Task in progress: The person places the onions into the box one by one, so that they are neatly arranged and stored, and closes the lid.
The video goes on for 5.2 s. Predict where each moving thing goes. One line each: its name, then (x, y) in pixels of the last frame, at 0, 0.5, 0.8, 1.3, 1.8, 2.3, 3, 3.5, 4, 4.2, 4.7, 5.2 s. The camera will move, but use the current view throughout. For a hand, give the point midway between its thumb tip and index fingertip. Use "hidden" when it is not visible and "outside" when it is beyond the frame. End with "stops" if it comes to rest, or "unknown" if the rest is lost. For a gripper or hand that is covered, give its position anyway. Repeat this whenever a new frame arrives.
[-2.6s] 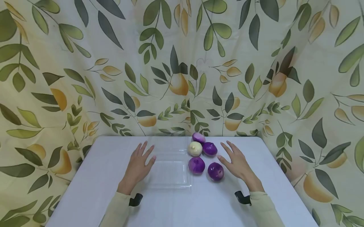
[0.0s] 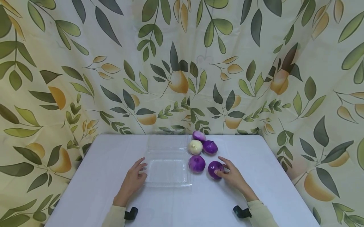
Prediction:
dark purple onion: (216, 170) (215, 169) (217, 169) (220, 164) (219, 159) (215, 157) (201, 161) (191, 165) (182, 169) (179, 169) (174, 167) (169, 165)
right hand: (223, 163) (222, 166) (223, 165) (226, 160) (226, 155) (223, 154) (208, 157) (198, 161) (189, 165) (186, 164) (181, 162) (177, 161)

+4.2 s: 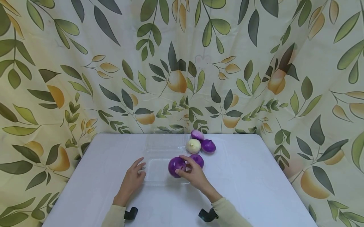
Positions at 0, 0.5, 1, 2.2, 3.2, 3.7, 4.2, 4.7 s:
dark purple onion: (177, 167) (172, 166) (167, 164) (158, 161) (154, 161) stops
right hand: (184, 163) (179, 161) (175, 159) (165, 156) (161, 158) (162, 159) (163, 159) (165, 155)

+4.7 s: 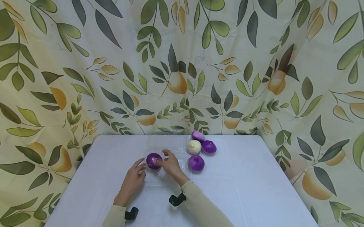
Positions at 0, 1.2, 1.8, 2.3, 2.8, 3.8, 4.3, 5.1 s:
right hand: (165, 156) (175, 148) (189, 147) (202, 144) (212, 145) (222, 144) (222, 145) (218, 143)

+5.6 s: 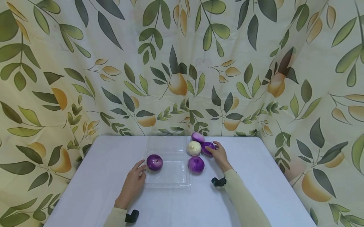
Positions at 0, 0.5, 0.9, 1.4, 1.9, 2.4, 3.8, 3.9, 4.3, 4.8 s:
bright purple onion: (209, 149) (208, 149) (210, 148) (211, 147) (211, 146) (209, 147) (193, 153) (192, 154) (186, 159) (179, 163)
right hand: (216, 144) (216, 145) (218, 144) (219, 143) (219, 142) (216, 143) (200, 149) (198, 150) (192, 155) (187, 159)

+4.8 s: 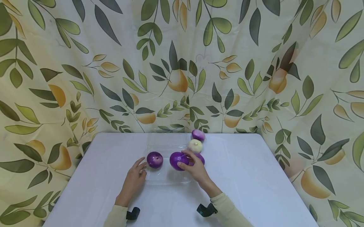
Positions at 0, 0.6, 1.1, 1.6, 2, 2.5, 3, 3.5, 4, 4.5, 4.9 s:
bright purple onion: (179, 161) (173, 165) (165, 167) (161, 169) (160, 171) (157, 173) stops
right hand: (187, 157) (181, 160) (173, 163) (169, 165) (167, 167) (164, 169) (163, 170) (163, 170) (169, 165) (172, 159) (179, 155)

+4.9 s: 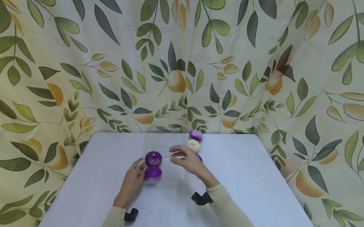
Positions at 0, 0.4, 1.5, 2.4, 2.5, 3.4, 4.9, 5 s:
light purple onion: (196, 161) (196, 161) (196, 161) (196, 161) (194, 162) (194, 162) (203, 157) (202, 156)
right hand: (177, 154) (186, 150) (207, 152) (205, 156) (203, 156) (200, 157) (210, 152) (210, 152)

